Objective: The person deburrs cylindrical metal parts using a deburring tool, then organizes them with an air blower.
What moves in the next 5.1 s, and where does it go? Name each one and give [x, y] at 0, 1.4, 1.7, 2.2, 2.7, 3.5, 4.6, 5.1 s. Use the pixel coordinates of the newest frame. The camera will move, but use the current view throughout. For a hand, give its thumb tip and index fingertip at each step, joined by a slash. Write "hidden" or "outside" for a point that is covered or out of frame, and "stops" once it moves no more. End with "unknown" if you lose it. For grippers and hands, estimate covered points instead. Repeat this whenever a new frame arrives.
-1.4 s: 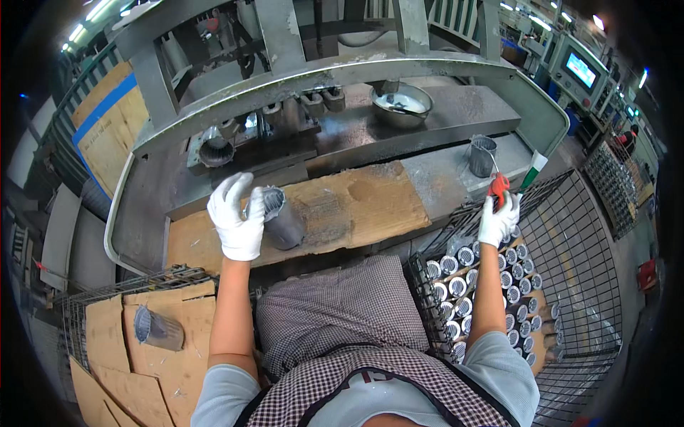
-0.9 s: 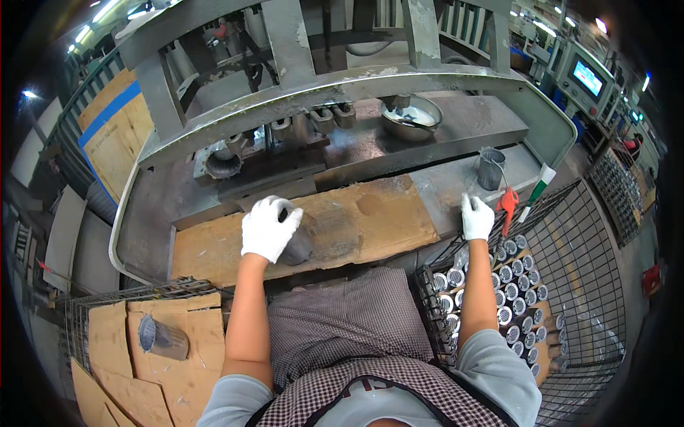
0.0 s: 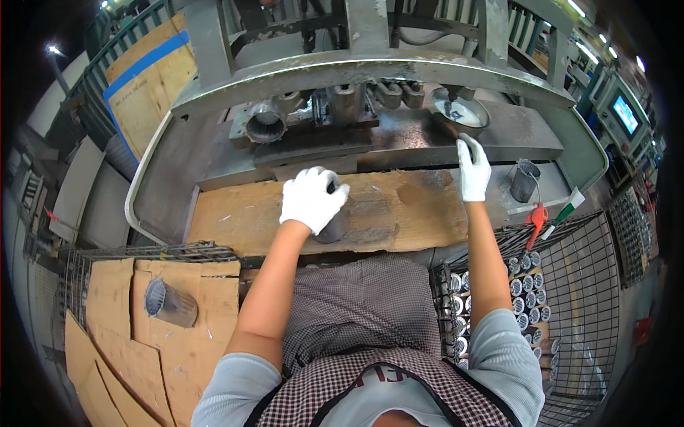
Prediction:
finned cylindrical metal housing: [329, 213] [331, 203] [430, 214] [521, 333] [519, 393] outside outside outside
left hand: [345, 189]/[333, 185] [335, 235]/[315, 224] [423, 256]/[417, 230] [501, 244]/[502, 211] [490, 214]/[485, 198] [484, 194]/[479, 182] [482, 189]/[478, 178] [483, 189]/[478, 178]
right hand: [460, 143]/[463, 136] [469, 123]/[482, 120] [487, 199]/[461, 191] [529, 351]/[521, 336] [516, 392]/[515, 406] outside [468, 426]/outside [472, 424]/outside

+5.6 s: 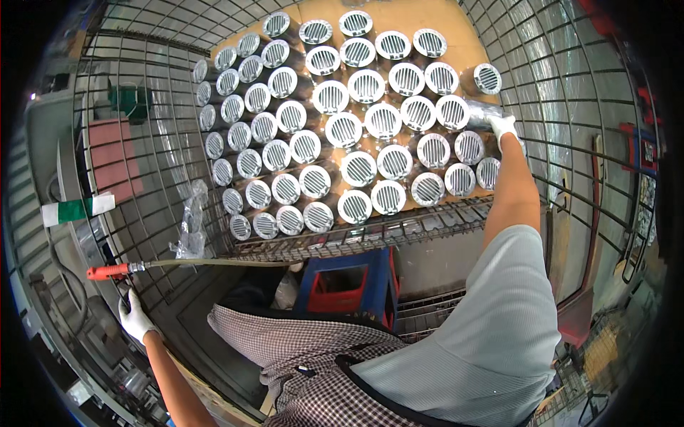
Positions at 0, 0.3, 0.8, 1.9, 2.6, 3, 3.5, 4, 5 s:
finned cylindrical metal housing: outside outside outside outside outside outside outside [230, 426] outside
red air blow gun: [106, 272] [106, 272] [106, 272] [106, 272] [106, 272] [106, 272] [106, 272] [82, 270] [232, 396]
left hand: [129, 291]/[125, 292] [126, 295]/[122, 296] [127, 297]/[124, 296] [146, 324]/[139, 317] outside outside outside/[223, 426] [223, 420]/[224, 424] [211, 390]/[205, 394]
right hand: [485, 116]/[505, 115] [485, 111]/[501, 114] [467, 109]/[486, 102] [143, 351]/[125, 345] [118, 273]/[117, 248] [121, 285]/[125, 264] [123, 279]/[125, 264] [92, 262]/[82, 233] [252, 408]/[236, 391]

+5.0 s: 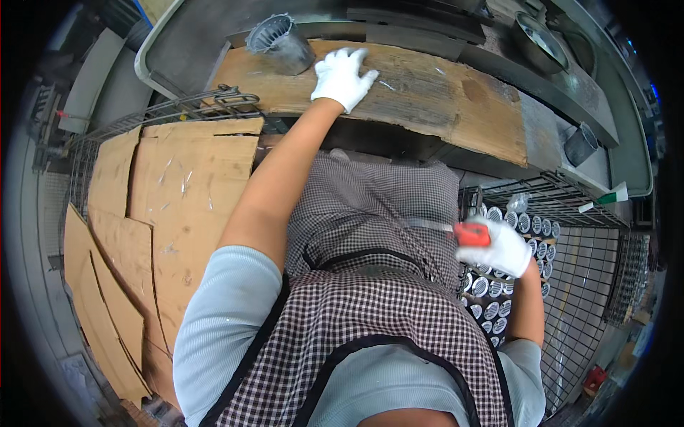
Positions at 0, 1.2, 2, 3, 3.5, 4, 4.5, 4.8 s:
finned cylindrical metal housing: outside outside outside outside [462, 24] [425, 78] stops
red air blow gun: [471, 234] [586, 187] stops
right hand: [457, 260]/[465, 233] [555, 144]/[557, 150] [552, 147]/[554, 152] [505, 28]/[511, 29] outside [455, 67]/[468, 60] [424, 6]/[440, 9] [424, 8]/[440, 10]

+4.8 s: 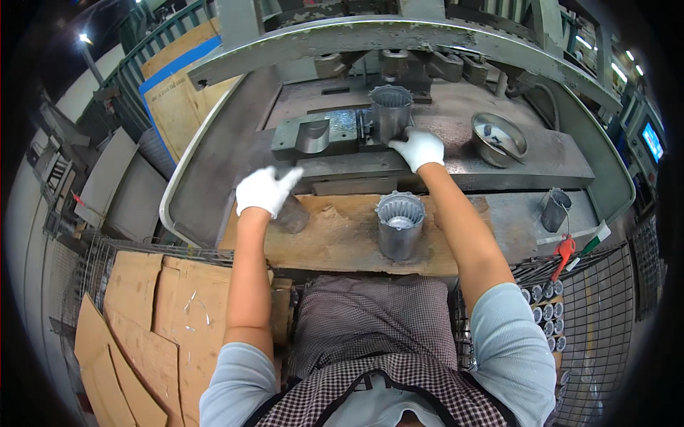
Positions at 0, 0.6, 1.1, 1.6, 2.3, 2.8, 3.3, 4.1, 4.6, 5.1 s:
finned cylindrical metal housing: [286, 211] [290, 156] [306, 127] [309, 137] stops
finned cylindrical metal housing: [400, 225] [400, 225] [400, 225] [400, 225] [415, 233] [404, 236] [401, 234] [367, 225] stops
red air blow gun: [565, 253] [565, 253] [565, 253] [564, 239] [447, 274] [436, 278] [436, 271] [559, 247] stops
left hand: [302, 171]/[273, 184] [282, 145]/[287, 139] [325, 149]/[314, 143] [387, 217]/[346, 182] [417, 246]/[425, 212] [405, 248]/[407, 216] [406, 245]/[404, 217] [347, 202]/[340, 179] [391, 210]/[376, 203] [390, 208]/[375, 203]
right hand: [392, 145]/[406, 141] [462, 207]/[467, 207] [527, 261]/[532, 258] [552, 240]/[570, 238] [432, 281]/[440, 260] [426, 285]/[436, 265] [424, 280]/[433, 259] [543, 252]/[557, 251] [526, 232]/[529, 234] [507, 152]/[521, 148]

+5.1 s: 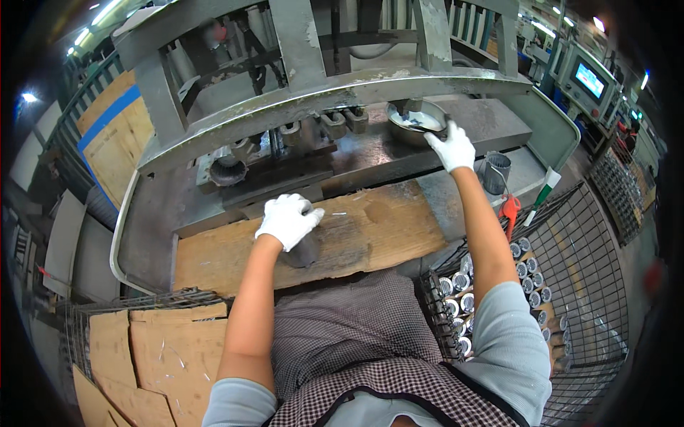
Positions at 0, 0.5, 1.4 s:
left hand: [321, 214]/[307, 213] [325, 211]/[312, 210] [284, 232]/[251, 209]
right hand: [433, 132]/[447, 124] [425, 144]/[427, 135] [429, 126]/[434, 122]

